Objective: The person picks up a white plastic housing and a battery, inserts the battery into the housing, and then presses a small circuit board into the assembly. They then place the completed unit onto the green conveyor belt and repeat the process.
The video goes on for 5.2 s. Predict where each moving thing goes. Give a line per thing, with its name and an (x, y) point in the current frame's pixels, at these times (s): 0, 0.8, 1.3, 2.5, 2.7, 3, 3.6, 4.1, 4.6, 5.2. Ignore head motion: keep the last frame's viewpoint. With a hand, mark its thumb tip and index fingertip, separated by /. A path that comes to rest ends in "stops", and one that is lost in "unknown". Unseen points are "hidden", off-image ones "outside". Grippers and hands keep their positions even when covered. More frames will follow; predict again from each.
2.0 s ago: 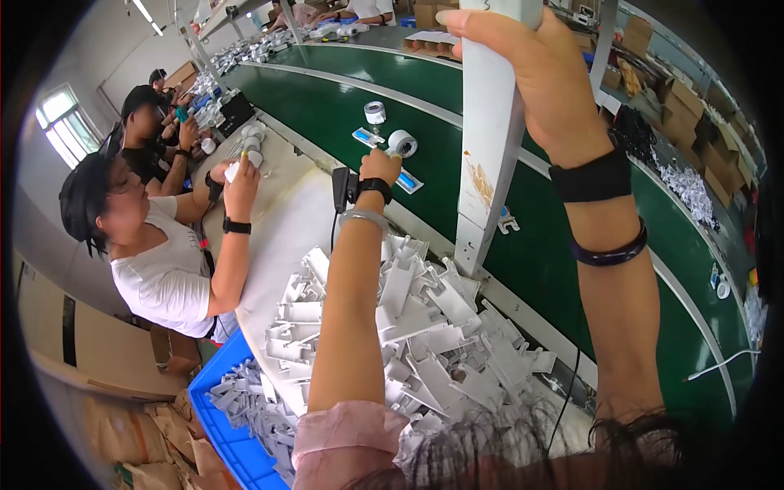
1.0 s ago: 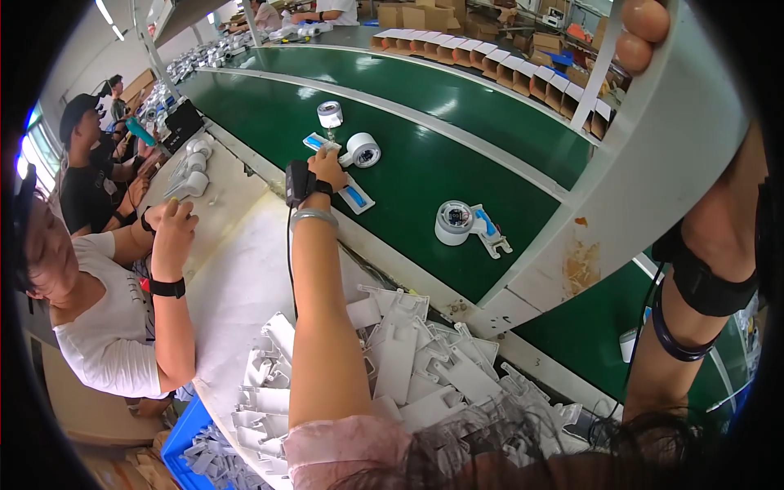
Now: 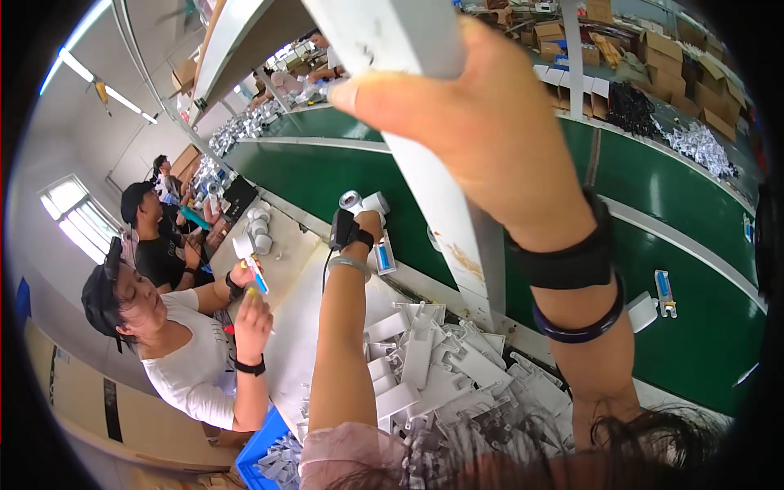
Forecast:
white round housing with blue battery tray: (352, 203) (479, 440) outside hidden hidden hidden hidden hidden outside outside
white round housing with blue battery tray: (380, 223) hidden hidden hidden hidden hidden hidden hidden (624, 484) hidden
left hand: (374, 225)/(371, 217) (353, 377)/(372, 340) outside (619, 463)/(631, 436) (612, 474)/(624, 449) (621, 470)/(631, 445) (625, 469)/(642, 449) (634, 442)/(642, 431) (646, 462)/(655, 455) (631, 440)/(638, 431)
right hand: (357, 108)/(383, 102) (356, 104)/(375, 69) (364, 104)/(373, 72) (347, 95)/(367, 57) (371, 64)/(380, 48) (385, 82)/(366, 57) (354, 77)/(366, 50) (375, 73)/(399, 49) (755, 198)/(739, 183) unknown

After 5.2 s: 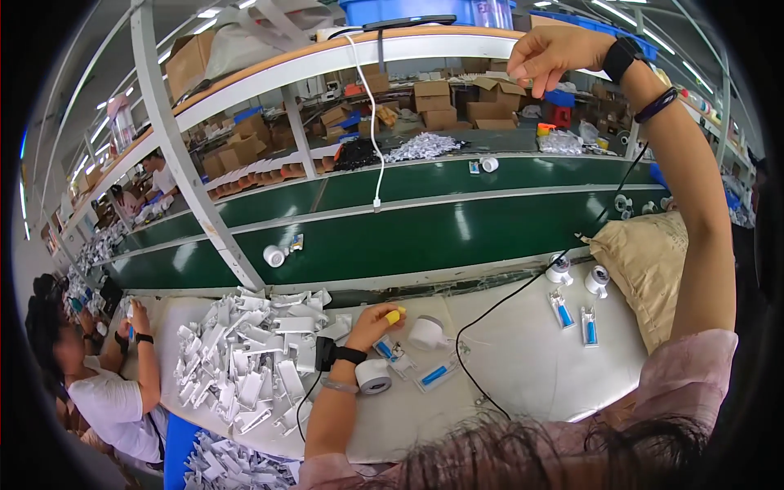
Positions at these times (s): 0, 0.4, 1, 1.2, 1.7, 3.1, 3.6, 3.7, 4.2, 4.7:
white round housing with blue battery tray: (429, 345) (429, 345) (429, 345) (429, 345) (450, 348) (523, 351) (523, 351) (523, 351) (539, 361) (518, 362)
left hand: (395, 314)/(401, 309) (375, 310)/(384, 305) (426, 351)/(434, 337) (470, 385)/(478, 363) (465, 386)/(451, 372) (507, 386)/(510, 379) (525, 375)/(522, 365) (527, 374)/(528, 366) (517, 365)/(519, 367) (503, 358)/(508, 357)
right hand: (517, 76)/(519, 78) (619, 112)/(609, 109) (524, 328)/(519, 321) (512, 327)/(511, 321) (507, 340)/(506, 337) (560, 355)/(558, 353) (635, 395)/(636, 393) (628, 396)/(628, 392) (534, 349)/(521, 334) (528, 354)/(521, 353)

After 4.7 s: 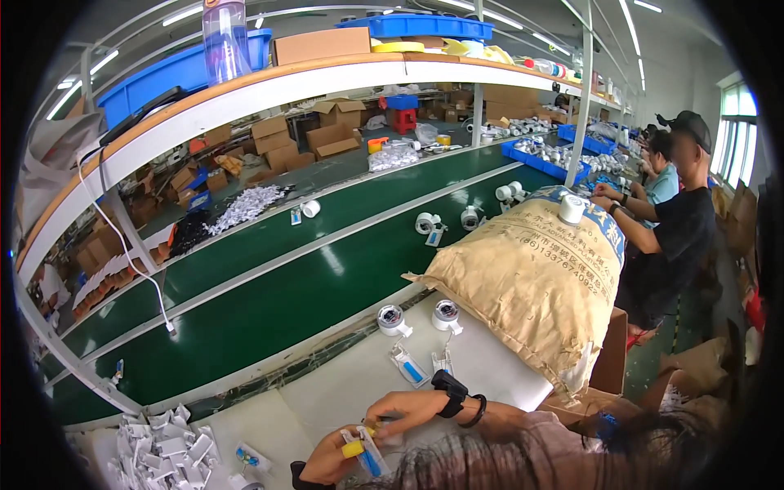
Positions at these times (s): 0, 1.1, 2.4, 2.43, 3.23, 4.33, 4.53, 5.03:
white round housing with blue battery tray: (365, 450) (339, 443) (349, 432) (350, 436) (392, 412) (585, 215) hidden hidden
left hand: (359, 437)/(370, 430) (337, 436)/(339, 427) (356, 430)/(351, 413) (348, 426)/(343, 409) (327, 421)/(330, 411) (343, 424)/(345, 418) (349, 424)/(350, 415) (377, 429)/(379, 422)
right hand: (379, 433)/(374, 431) (374, 431)/(373, 426) (382, 423)/(381, 419) (381, 422)/(381, 417) (412, 386)/(415, 379) (591, 169)/(594, 162) (503, 186)/(501, 185) (265, 460)/(239, 455)

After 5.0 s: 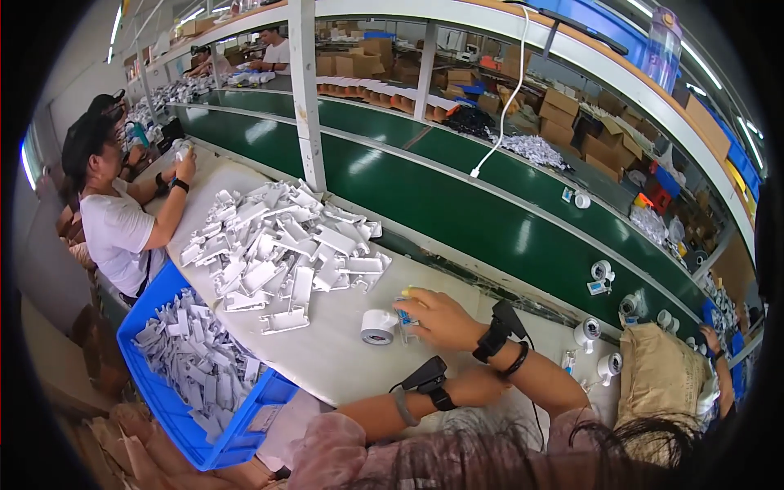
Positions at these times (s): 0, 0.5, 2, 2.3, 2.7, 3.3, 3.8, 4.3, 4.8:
white round housing with blue battery tray: (388, 325) (482, 321) (518, 362) stops
left hand: (500, 387)/(504, 384) (507, 379)/(513, 366) (506, 363)/(511, 348) (506, 356)/(510, 351) (504, 364)/(511, 355) (504, 375)/(514, 360) (503, 373)/(517, 360) (515, 371)/(520, 358) (512, 373)/(518, 357)
right hand: (413, 327)/(402, 304) (498, 335)/(503, 309) (521, 379)/(523, 369) (522, 373)/(528, 371) (521, 370)/(527, 365) (516, 375)/(524, 369) stops

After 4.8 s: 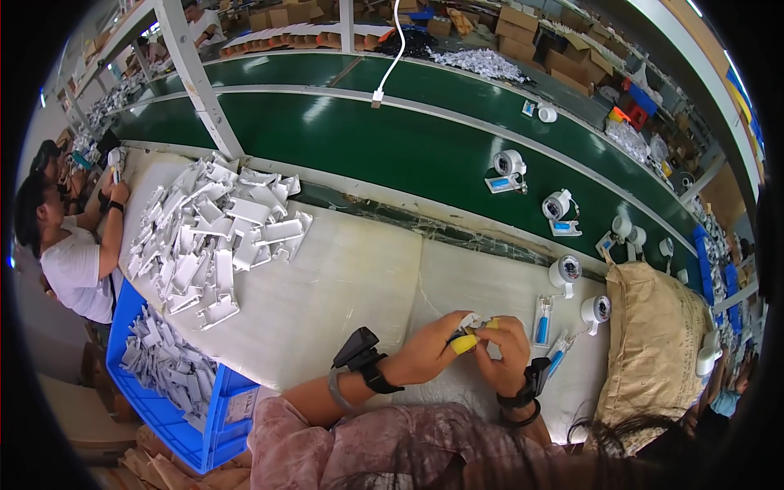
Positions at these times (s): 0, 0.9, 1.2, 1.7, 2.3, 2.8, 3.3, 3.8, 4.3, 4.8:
white round housing with blue battery tray: (468, 330) (471, 328) (474, 323) (472, 321) (472, 326) (461, 333) (382, 243) (303, 118) stops
white round housing with blue battery tray: (506, 169) (506, 169) (506, 169) (506, 169) (506, 169) (506, 169) (506, 169) (427, 148) (405, 223) (422, 343)
left hand: (468, 339)/(476, 316) (467, 343)/(475, 321) (472, 350)/(479, 318) (473, 348)/(478, 314) (461, 349)/(475, 322) (465, 331)/(469, 326) (408, 260)/(431, 258) (446, 283)/(462, 288) (427, 272)/(403, 232) (451, 313)/(463, 287)
right hand: (478, 339)/(481, 333) (478, 344)/(480, 338) (481, 349)/(481, 341) (478, 349)/(479, 340) (478, 349)/(478, 340) (473, 336)/(474, 332) (443, 203)/(446, 202) (463, 159)/(462, 156) (450, 212)/(459, 215) (477, 324)/(468, 316)

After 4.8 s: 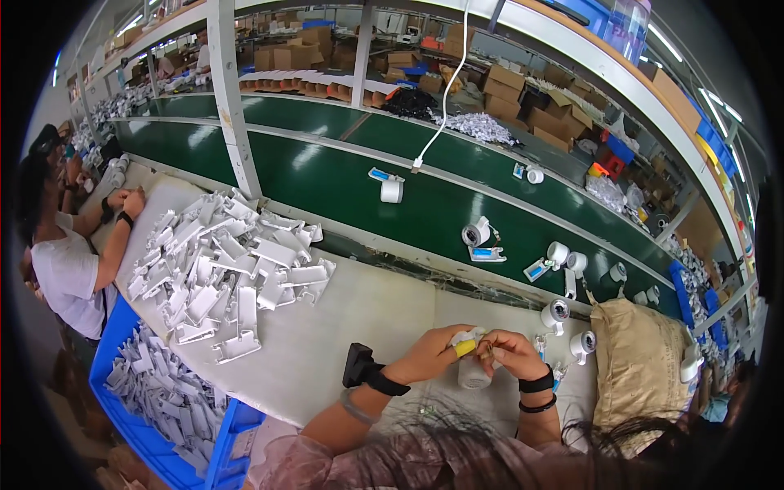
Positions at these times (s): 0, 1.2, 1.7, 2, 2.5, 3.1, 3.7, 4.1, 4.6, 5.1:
white round housing with blue battery tray: (472, 360) (470, 328) (471, 328) (470, 329) (471, 329) (473, 333) (473, 330) (443, 277) (378, 202) (367, 190)
white round housing with blue battery tray: (479, 240) (479, 240) (479, 240) (479, 240) (479, 240) (479, 240) (479, 240) (479, 240) (427, 202) (484, 234)
left hand: (467, 349)/(474, 327) (463, 352)/(462, 334) (464, 352)/(463, 333) (461, 352)/(463, 334) (460, 352)/(466, 334) (466, 356)/(469, 330) (454, 341)/(462, 330) (411, 259)/(421, 258) (357, 179)/(365, 185) (421, 296)/(428, 257)
right hand: (489, 356)/(481, 351) (470, 349)/(476, 343) (474, 348)/(479, 343) (473, 348)/(477, 343) (474, 351)/(476, 345) (472, 351)/(478, 343) (468, 346)/(474, 341) (449, 275)/(450, 265) (414, 230)/(401, 218) (438, 265)/(435, 261)

